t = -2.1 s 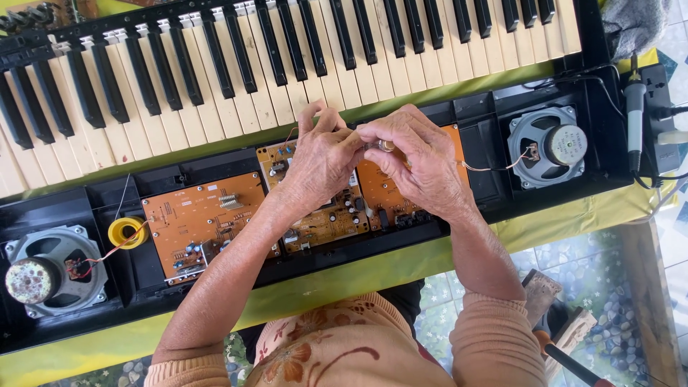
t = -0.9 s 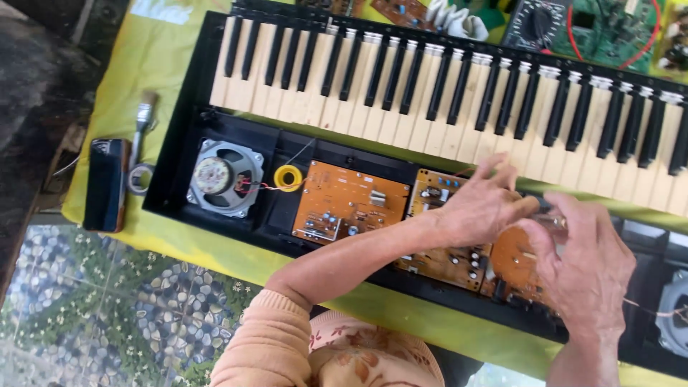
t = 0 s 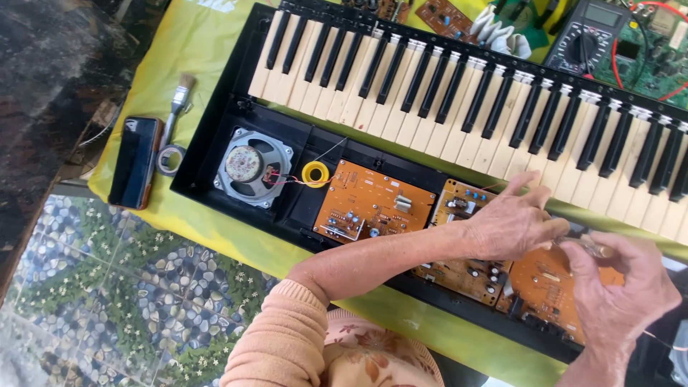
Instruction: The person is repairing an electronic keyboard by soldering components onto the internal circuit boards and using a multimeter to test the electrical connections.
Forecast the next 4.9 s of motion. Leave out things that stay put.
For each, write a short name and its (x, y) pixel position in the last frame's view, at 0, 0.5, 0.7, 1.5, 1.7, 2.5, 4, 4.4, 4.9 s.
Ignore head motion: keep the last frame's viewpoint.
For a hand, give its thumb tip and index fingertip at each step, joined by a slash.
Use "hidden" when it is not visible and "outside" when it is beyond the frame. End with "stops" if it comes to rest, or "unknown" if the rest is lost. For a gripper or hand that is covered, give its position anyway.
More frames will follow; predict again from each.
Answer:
clear-handled screwdriver with brass cap: (586, 246) (587, 250) (582, 246) (607, 250) (598, 248) (594, 247) (596, 250) (606, 250) (609, 249)
left hand: (543, 237)/(555, 233) (544, 245)/(550, 238) (547, 247)/(543, 238) (566, 247)/(548, 236) (556, 246)/(544, 234) (559, 247)/(547, 236) (557, 244)/(537, 234) (557, 244)/(534, 230) (546, 242)/(539, 233)
right hand: (566, 240)/(597, 235) (571, 241)/(588, 237) (570, 239)/(593, 242) (583, 241)/(615, 241) (582, 243)/(600, 233) (572, 239)/(602, 239) (581, 248)/(595, 240) (581, 245)/(602, 232) (609, 248)/(606, 226)

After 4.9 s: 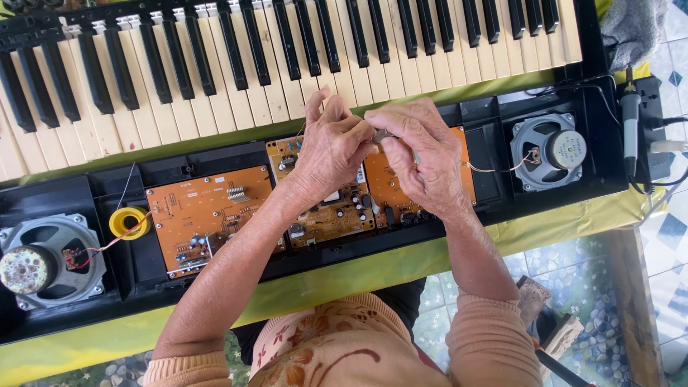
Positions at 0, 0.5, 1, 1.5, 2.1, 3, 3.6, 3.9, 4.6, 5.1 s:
clear-handled screwdriver with brass cap: (382, 135) (388, 135) (385, 138) (380, 136) (381, 137) (383, 133) (381, 133) (380, 131) (392, 133) (394, 127)
left hand: (376, 146)/(364, 142) (377, 150)/(370, 141) (382, 150)/(369, 142) (379, 152)/(366, 145) (375, 148)/(378, 133) (373, 144)/(369, 133) (379, 149)/(365, 140) (378, 149)/(361, 141) (372, 150)/(365, 140) (366, 138)/(365, 134)
right hand: (382, 134)/(367, 116) (378, 139)/(381, 122) (382, 140)/(381, 126) (371, 144)/(374, 122) (371, 142)/(378, 123) (377, 128)/(393, 117) (373, 135)/(383, 121) (377, 134)/(376, 117) (370, 131)/(401, 126) (375, 130)/(399, 123)

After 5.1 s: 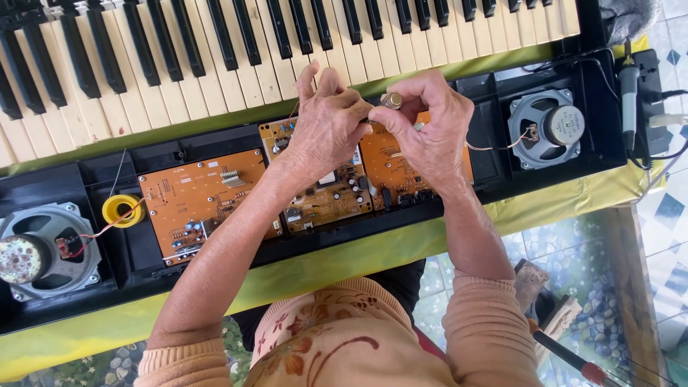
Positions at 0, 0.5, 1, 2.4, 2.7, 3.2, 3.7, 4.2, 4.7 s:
clear-handled screwdriver with brass cap: (389, 102) (380, 108) (369, 106) (384, 97) (382, 99) (383, 105) (388, 102) (391, 108) (395, 102)
left hand: (361, 119)/(360, 115) (361, 119)/(353, 123) (361, 122)/(364, 105) (367, 115)/(349, 125) (367, 116)/(350, 124) (371, 126)/(361, 122) (370, 132)/(365, 121) (372, 125)/(366, 121) (373, 126)/(375, 107)
right hand: (369, 106)/(394, 98) (361, 118)/(386, 106) (351, 114)/(358, 103) (373, 96)/(386, 84) (376, 102)/(381, 87) (366, 117)/(387, 87) (368, 104)/(391, 92) (372, 110)/(388, 97) (401, 86)/(409, 82)

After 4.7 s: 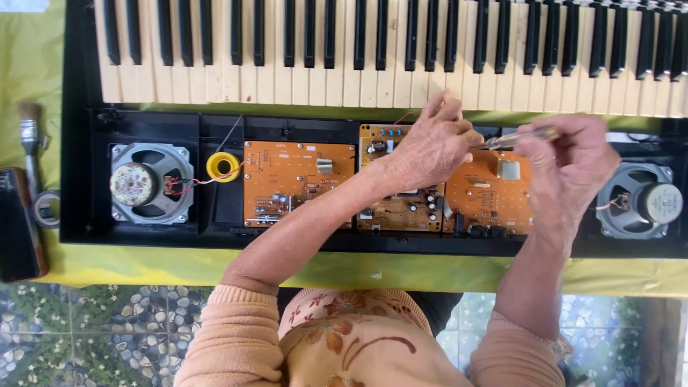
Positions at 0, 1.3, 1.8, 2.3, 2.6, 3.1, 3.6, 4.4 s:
clear-handled screwdriver with brass cap: (516, 139) (415, 167) (414, 168) (415, 171) (376, 161) (376, 155) (381, 164) (382, 170)
left hand: (470, 153)/(478, 136) (380, 150)/(375, 146) (379, 147)/(376, 146) (348, 141)/(353, 139) (348, 146)/(351, 149) (359, 150)/(354, 150) (359, 149)/(354, 154) (355, 161)/(348, 161)
right hand: (528, 126)/(537, 124) (404, 168)/(403, 153) (403, 167)/(399, 157) (398, 169)/(397, 154) (365, 158)/(361, 147) (363, 155)/(363, 139) (365, 160)/(363, 147) (370, 166)/(369, 155)

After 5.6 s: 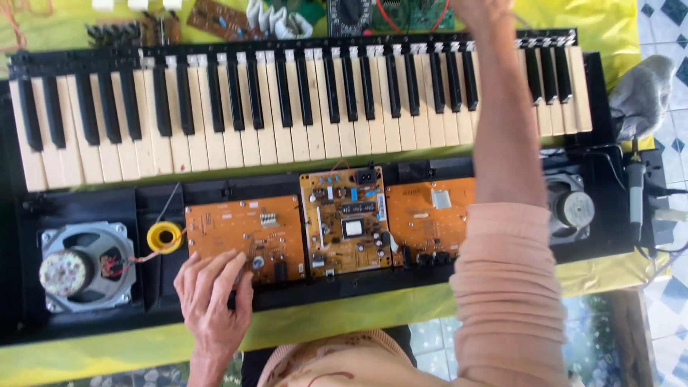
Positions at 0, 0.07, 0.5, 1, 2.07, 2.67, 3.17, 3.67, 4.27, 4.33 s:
clear-handled screwdriver with brass cap: hidden hidden hidden (431, 16) (439, 33) (471, 73) (498, 81) (535, 93) (576, 196) (592, 210)
red multimeter probe with lead: (414, 26) (414, 26) (448, 15) (377, 33) (388, 36) hidden hidden (429, 124) (158, 265) (161, 282)
black multimeter probe with lead: hidden hidden hidden hidden hidden hidden hidden (456, 69) (219, 296) (215, 311)
left hand: (247, 268)/(243, 256) (245, 269)/(242, 256) (249, 270)/(242, 256) (351, 57)/outside (328, 23)/outside unknown

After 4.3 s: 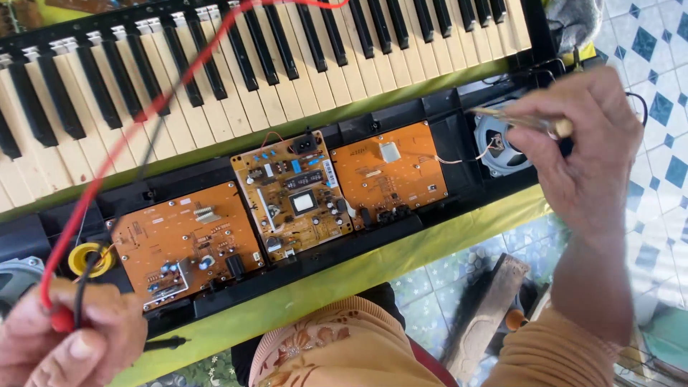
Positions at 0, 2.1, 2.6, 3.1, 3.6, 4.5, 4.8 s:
clear-handled screwdriver with brass cap: (525, 121) hidden hidden hidden (414, 195) stops
red multimeter probe with lead: (61, 317) (113, 345) (136, 324) (113, 349) (95, 382) (183, 334) (185, 332)
black multimeter probe with lead: (113, 340) (145, 346) (167, 333) (130, 343) (122, 375) (168, 357) (163, 342)
left hand: (89, 345)/(122, 318) (127, 362)/(157, 327) (146, 337)/(181, 300) (121, 366)/(150, 299) outside/(130, 342) (191, 341)/(177, 329) (164, 340)/(165, 331)

